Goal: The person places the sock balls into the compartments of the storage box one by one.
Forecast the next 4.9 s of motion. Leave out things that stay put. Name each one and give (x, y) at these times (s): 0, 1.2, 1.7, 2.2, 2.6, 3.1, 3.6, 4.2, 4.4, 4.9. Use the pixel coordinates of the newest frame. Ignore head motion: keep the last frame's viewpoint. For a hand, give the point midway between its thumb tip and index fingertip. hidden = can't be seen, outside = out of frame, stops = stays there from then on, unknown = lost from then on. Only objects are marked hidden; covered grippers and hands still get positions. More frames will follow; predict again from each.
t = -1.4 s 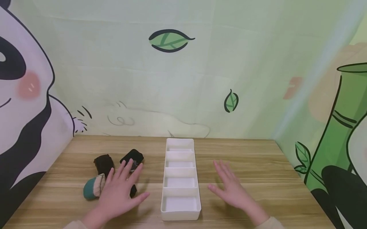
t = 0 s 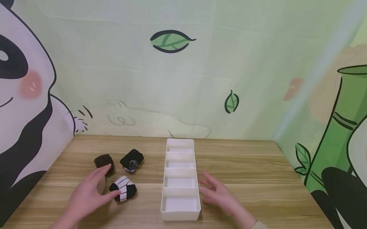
teal and beige sock ball: hidden (95, 186) (95, 185) (96, 184) (95, 185) (94, 185) (97, 181) (106, 172) (116, 169) (135, 163)
left hand: (120, 173) (99, 172) (101, 174) (101, 174) (102, 175) (100, 175) (101, 172) (112, 164) (119, 162) (137, 156)

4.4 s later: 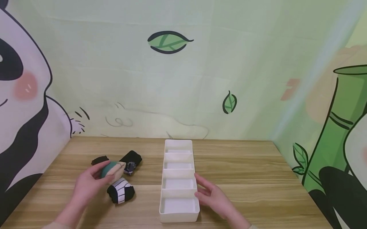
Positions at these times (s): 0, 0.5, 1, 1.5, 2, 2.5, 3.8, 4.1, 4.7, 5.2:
teal and beige sock ball: (114, 170) (133, 164) (154, 156) (169, 150) (175, 146) (177, 142) (177, 146) (174, 149) stops
left hand: (117, 164) (135, 157) (155, 151) (170, 145) (176, 142) (177, 139) (178, 143) stops

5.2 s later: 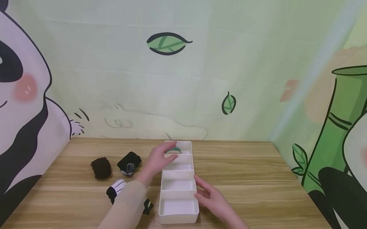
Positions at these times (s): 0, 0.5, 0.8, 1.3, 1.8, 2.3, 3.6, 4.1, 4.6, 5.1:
left hand: (176, 146) (170, 148) (163, 151) (156, 155) (145, 158) (132, 160) (128, 184) stops

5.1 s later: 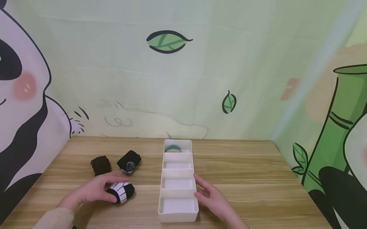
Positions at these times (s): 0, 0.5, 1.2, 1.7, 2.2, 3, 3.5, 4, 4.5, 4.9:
black and white striped sock ball: (121, 191) (122, 191) (126, 186) (129, 180) (134, 175) (145, 165) (151, 160) (159, 156) (169, 153) (174, 153)
left hand: (127, 184) (127, 183) (130, 178) (133, 173) (137, 168) (147, 159) (152, 155) (160, 152) (168, 148) (173, 148)

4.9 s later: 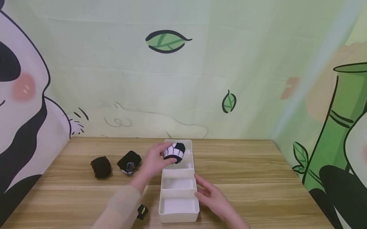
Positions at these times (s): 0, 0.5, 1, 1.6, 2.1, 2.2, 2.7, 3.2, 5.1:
black and white striped sock ball: (174, 153) (177, 156) (178, 158) (179, 159) (177, 164) stops
left hand: (174, 148) (177, 151) (177, 153) (178, 154) (179, 155) (179, 155) (175, 151) (166, 149) (114, 147)

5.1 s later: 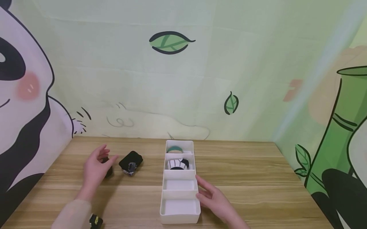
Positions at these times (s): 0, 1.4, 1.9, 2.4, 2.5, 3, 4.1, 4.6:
plain dark brown sock ball: (106, 167) (103, 166) (104, 165) (105, 165) (105, 165) (105, 165) (103, 161) (114, 159)
left hand: (116, 147) (108, 157) (111, 158) (110, 159) (110, 159) (110, 158) (108, 154) (119, 154)

